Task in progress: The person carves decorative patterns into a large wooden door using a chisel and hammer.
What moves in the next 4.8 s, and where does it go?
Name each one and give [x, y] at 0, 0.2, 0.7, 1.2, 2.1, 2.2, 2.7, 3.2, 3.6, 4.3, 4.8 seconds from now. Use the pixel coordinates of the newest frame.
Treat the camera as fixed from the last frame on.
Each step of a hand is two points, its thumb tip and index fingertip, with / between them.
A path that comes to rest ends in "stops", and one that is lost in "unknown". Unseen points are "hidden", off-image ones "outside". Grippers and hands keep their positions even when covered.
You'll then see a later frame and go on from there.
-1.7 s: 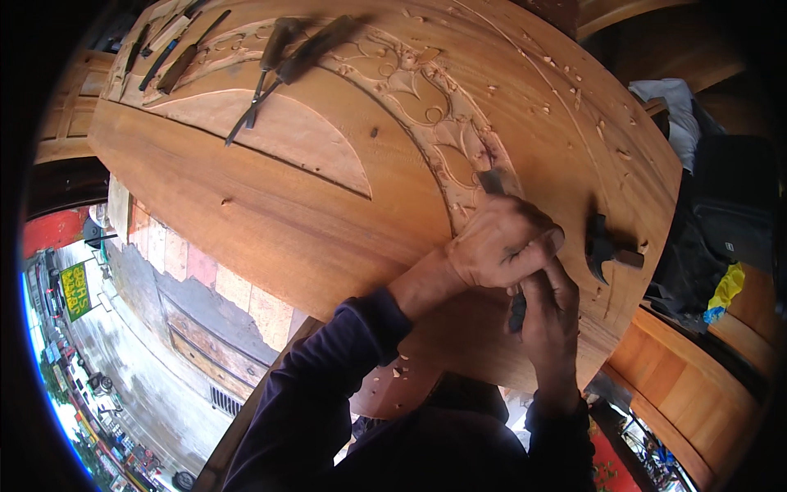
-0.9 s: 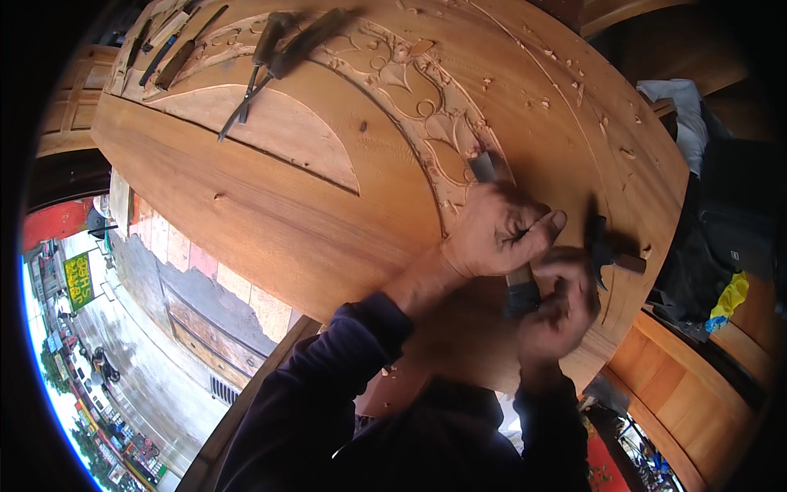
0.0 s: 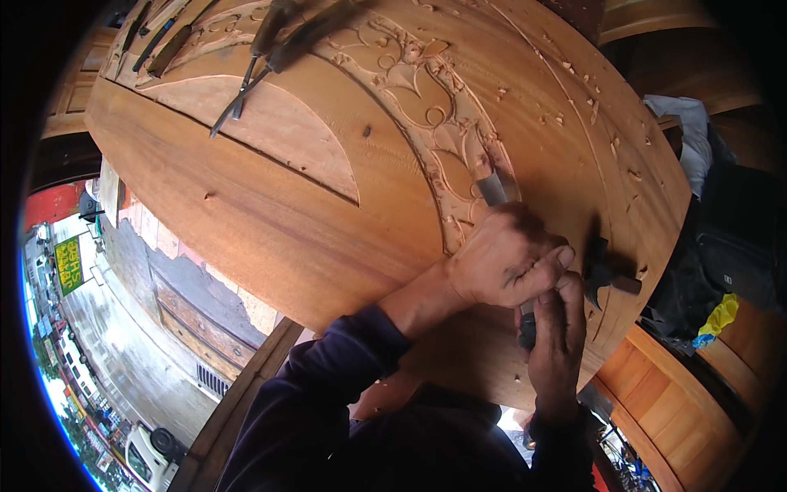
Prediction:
wide chisel with wooden handle: [515, 252] [519, 249] [524, 251] [506, 227] [512, 226] [514, 244] [515, 241] [519, 234] [544, 268] [523, 108] [506, 104]
left hand: [563, 257]/[535, 263] [565, 247]/[536, 261] [560, 246]/[534, 258] [555, 234]/[530, 244] [552, 244]/[538, 245] [554, 264]/[541, 263] [554, 244]/[533, 253] [557, 235]/[533, 245] [590, 302]/[572, 289] [314, 112]/[307, 96] [473, 133]/[477, 122]
right hand: [547, 287]/[537, 280] [555, 283]/[542, 279] [594, 321]/[571, 311] [562, 278]/[543, 273] [559, 285]/[554, 280] [573, 306]/[557, 309] [593, 327]/[568, 321] [582, 307]/[561, 297] [573, 351]/[572, 312] [563, 39]/[566, 39] [540, 24]/[527, 24]

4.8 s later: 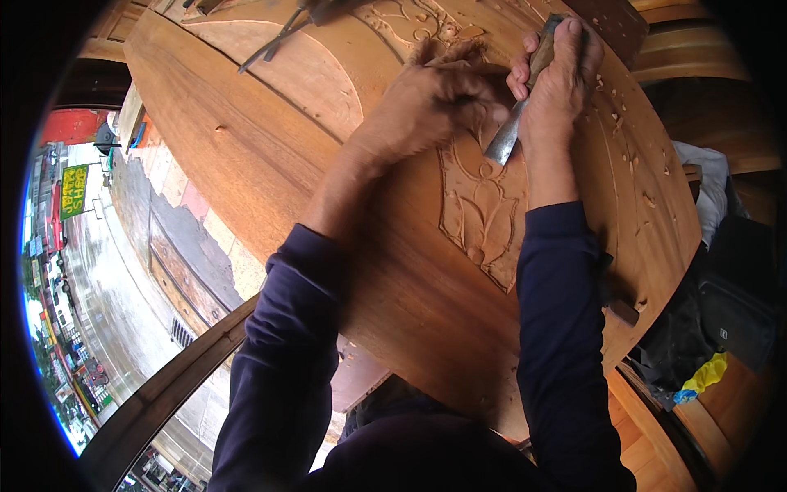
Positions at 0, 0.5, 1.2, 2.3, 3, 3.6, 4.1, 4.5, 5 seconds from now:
wide chisel with wooden handle: [526, 93] [540, 122] [329, 321] [559, 195] [544, 70] [522, 62] [512, 73] [509, 65] [509, 61]
left hand: [489, 115]/[495, 107] [495, 109]/[495, 103] [384, 329]/[361, 295] [504, 204]/[490, 170] outside outside outside/[517, 5] outside outside
right hand: [569, 20]/[559, 23] [613, 73]/[591, 74] [562, 343]/[615, 278] [621, 151]/[560, 116] [611, 25]/[596, 25] [571, 3]/outside [534, 2]/[524, 7] outside outside

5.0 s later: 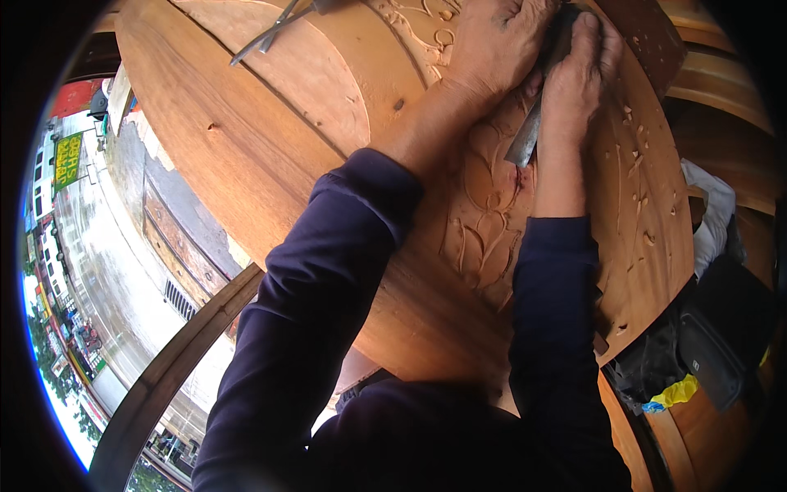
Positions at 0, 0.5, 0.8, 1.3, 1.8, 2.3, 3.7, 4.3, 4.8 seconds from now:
wide chisel with wooden handle: [545, 89] [519, 106] [534, 90] [567, 97] [541, 86] [522, 109] [529, 95] [528, 107] [531, 122]
left hand: outside outside/[529, 8] outside/[543, 5] outside outside outside/[523, 1] outside/[532, 1] outside/[533, 15] [570, 5]/[548, 32]
right hand: [584, 20]/[573, 14] [553, 8]/[538, 5] [584, 11]/[567, 6] [595, 29]/[574, 25] [583, 7]/outside [551, 9]/[537, 4] [572, 13]/[557, 3] [558, 25]/[550, 14] [577, 44]/[566, 36]

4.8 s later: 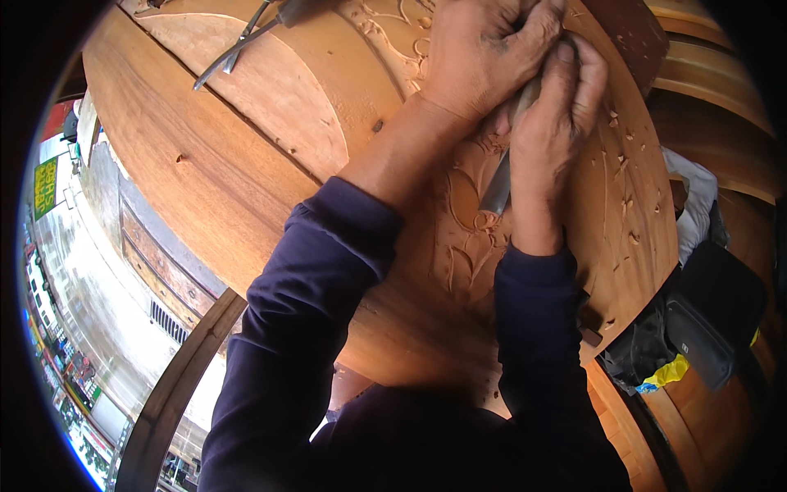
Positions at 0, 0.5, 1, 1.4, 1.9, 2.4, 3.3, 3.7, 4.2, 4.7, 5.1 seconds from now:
wide chisel with wooden handle: [515, 138] [584, 193] [608, 360] [457, 297] [439, 307] [399, 359] [364, 168] [375, 156] [384, 148] [393, 154] [386, 163]
claw hammer: [589, 325] [589, 325] [589, 325] [589, 325] [580, 318] [574, 308] [748, 348] hidden [246, 26] [303, 94] [216, 87]
left hand: [562, 10]/[533, 38] [601, 39]/[594, 38] [546, 292]/[585, 233] [451, 303]/[466, 270] [455, 304]/[488, 280] [420, 377]/[406, 324] [378, 169]/[347, 137] [405, 161]/[367, 112] [408, 152]/[381, 119] [412, 157]/[385, 129] [410, 172]/[380, 141]
right hand: [568, 54]/[553, 42] [666, 170]/[658, 154] [618, 397]/[673, 330] [566, 371]/[604, 328] [571, 317]/[600, 303] [566, 316]/[583, 310] [629, 372]/[720, 294] unknown

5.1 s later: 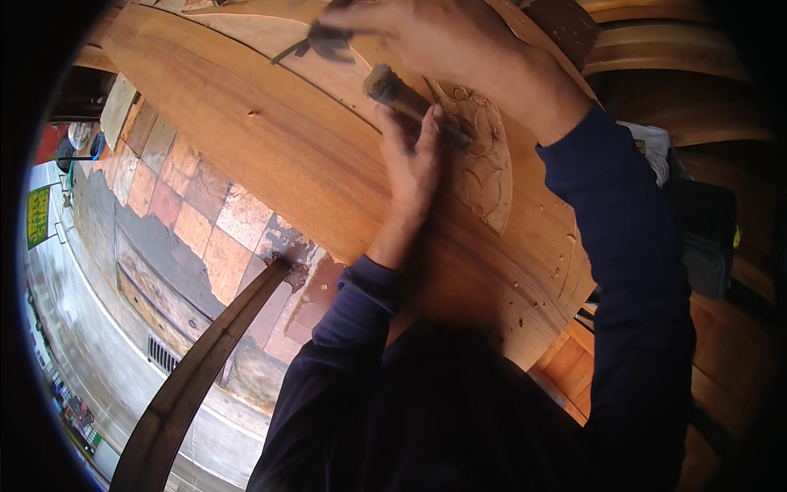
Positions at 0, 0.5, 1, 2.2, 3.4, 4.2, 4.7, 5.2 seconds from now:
wide chisel with wooden handle: [419, 108] [418, 118] [424, 141] [435, 126] [403, 188] [391, 103] stops
claw hammer: [350, 34] [339, 63] [379, 137] [397, 126] [585, 247] [625, 96] outside [332, 64]
left hand: [436, 110]/[414, 97] [440, 121]/[408, 101] [439, 134]/[403, 118] [455, 121]/[426, 111] [409, 182]/[383, 162] [397, 95]/[377, 90] [406, 94]/[368, 78] [403, 91]/[367, 78]
right hand: [382, 29]/[345, 31] [384, 61]/[337, 68] [379, 110]/[358, 105] [409, 102]/[362, 103] [566, 257]/[582, 238] [580, 111]/[598, 73] [462, 6]/outside [359, 36]/[318, 50]

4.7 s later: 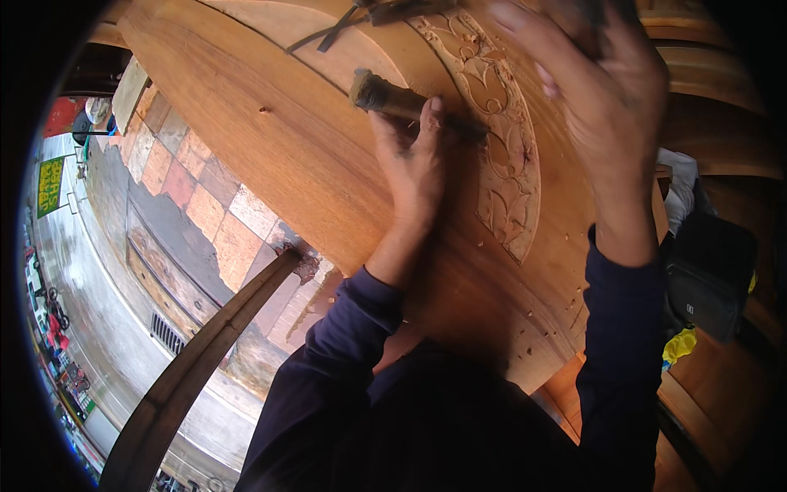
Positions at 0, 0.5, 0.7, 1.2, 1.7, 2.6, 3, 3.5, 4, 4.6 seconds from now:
wide chisel with wooden handle: [419, 109] [415, 106] [421, 104] [427, 95] [441, 92] [436, 122] [421, 98] [418, 96] [435, 88] [453, 83]
claw hammer: [580, 20] [355, 67] [342, 52] [331, 29] hidden hidden hidden hidden [378, 39] [390, 24]
left hand: [435, 105]/[395, 83] [432, 102]/[393, 82] [434, 97]/[398, 76] [443, 92]/[418, 73] [454, 87]/[434, 67] [446, 104]/[437, 98] [426, 85]/[412, 81] [433, 92]/[407, 79] [447, 89]/[425, 66] [468, 81]/[447, 60]
right hand: [515, 17]/outside [387, 37]/[340, 50] [381, 22]/[340, 35] [390, 14]/[327, 9] [417, 12]/[355, 7] [475, 29]/outside outside outside [417, 19]/[359, 17] [445, 15]/[379, 8]

